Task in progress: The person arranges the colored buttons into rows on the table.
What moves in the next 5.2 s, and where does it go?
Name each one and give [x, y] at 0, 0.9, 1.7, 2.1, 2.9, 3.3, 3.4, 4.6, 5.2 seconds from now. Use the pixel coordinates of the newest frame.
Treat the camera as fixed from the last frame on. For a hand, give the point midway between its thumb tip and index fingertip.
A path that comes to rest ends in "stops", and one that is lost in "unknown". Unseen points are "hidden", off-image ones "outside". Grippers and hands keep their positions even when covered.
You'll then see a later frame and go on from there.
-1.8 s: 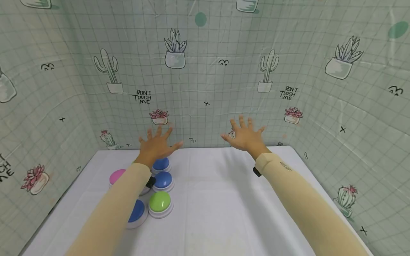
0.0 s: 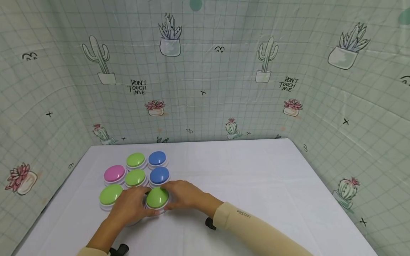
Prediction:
green push button: [157, 199] [158, 199] [161, 193] [168, 190] [185, 179] [194, 171] [195, 169] [204, 157] [203, 157]
left hand: [159, 201] [158, 200] [162, 195] [169, 190] [184, 178] [192, 170] [193, 169] [201, 157] [200, 157]
right hand: [165, 197] [164, 197] [168, 192] [175, 188] [191, 177] [200, 170] [201, 169] [209, 157] [208, 157]

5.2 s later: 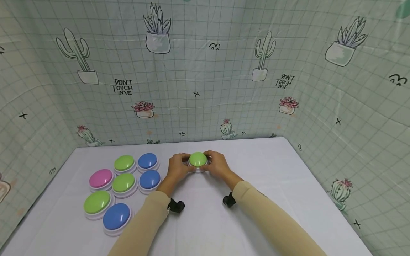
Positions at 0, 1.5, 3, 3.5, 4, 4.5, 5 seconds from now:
left hand: [195, 161] [194, 161] [157, 170] [154, 175] [153, 179] stops
right hand: [204, 160] [204, 160] [174, 167] [163, 176] [161, 179] stops

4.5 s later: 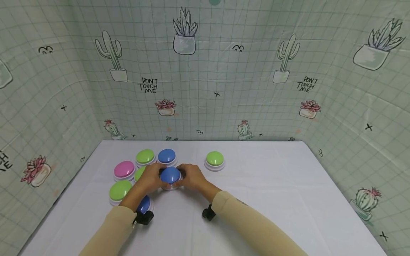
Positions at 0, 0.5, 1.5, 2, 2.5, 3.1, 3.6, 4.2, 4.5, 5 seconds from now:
blue push button: [170, 176] [172, 176] [186, 169] [193, 164] [201, 159] [213, 156] [224, 153] [235, 154] [239, 155] [239, 158]
left hand: [171, 175] [172, 175] [184, 167] [191, 163] [199, 160] [210, 157] [220, 155] [230, 157] [233, 160] [233, 164]
right hand: [177, 176] [178, 175] [192, 168] [199, 163] [208, 159] [219, 155] [229, 153] [240, 154] [244, 155] [244, 157]

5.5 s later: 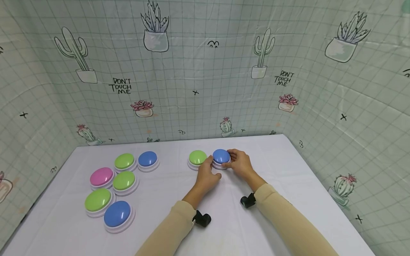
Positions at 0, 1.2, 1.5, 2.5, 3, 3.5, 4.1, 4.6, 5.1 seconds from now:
left hand: [217, 164] [218, 167] [219, 167] [176, 177] [146, 188] [125, 200] [115, 212] [116, 215] [123, 211]
right hand: [227, 157] [227, 157] [227, 157] [191, 163] [160, 181] [141, 200] [129, 209] [126, 211] [132, 208]

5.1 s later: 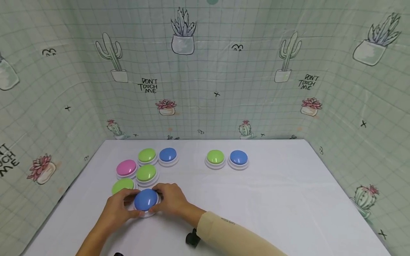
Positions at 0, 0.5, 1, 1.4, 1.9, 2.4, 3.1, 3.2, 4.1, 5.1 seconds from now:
blue push button: [146, 201] [160, 191] [180, 177] [196, 168] [213, 162] [228, 158] [246, 155] [249, 155] [264, 159] [264, 157]
left hand: [145, 201] [159, 190] [175, 177] [191, 169] [207, 163] [222, 160] [241, 162] [243, 162] [261, 169] [260, 167]
right hand: [153, 199] [167, 189] [186, 176] [201, 167] [216, 161] [231, 157] [249, 154] [251, 154] [267, 158] [265, 157]

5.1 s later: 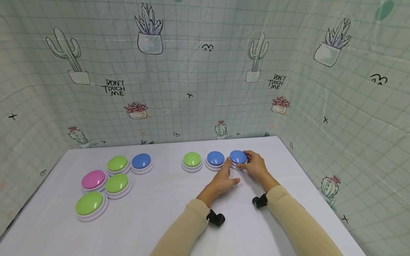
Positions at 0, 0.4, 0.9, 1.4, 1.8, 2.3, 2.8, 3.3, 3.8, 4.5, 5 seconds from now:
blue push button: [238, 159] [238, 158] [237, 159] [238, 161] [238, 168] stops
green push button: [117, 185] [117, 185] [117, 185] [117, 185] [117, 185] [117, 185] [120, 187] [132, 190] [138, 191] [148, 184] [166, 173]
left hand: [236, 168] [235, 168] [235, 169] [235, 173] [209, 177] [154, 173] [122, 183] [129, 191] [134, 194] [144, 187] [161, 178]
right hand: [242, 157] [242, 157] [241, 157] [242, 158] [227, 149] [175, 165] [142, 187] [144, 189] [144, 191] [154, 184] [171, 174]

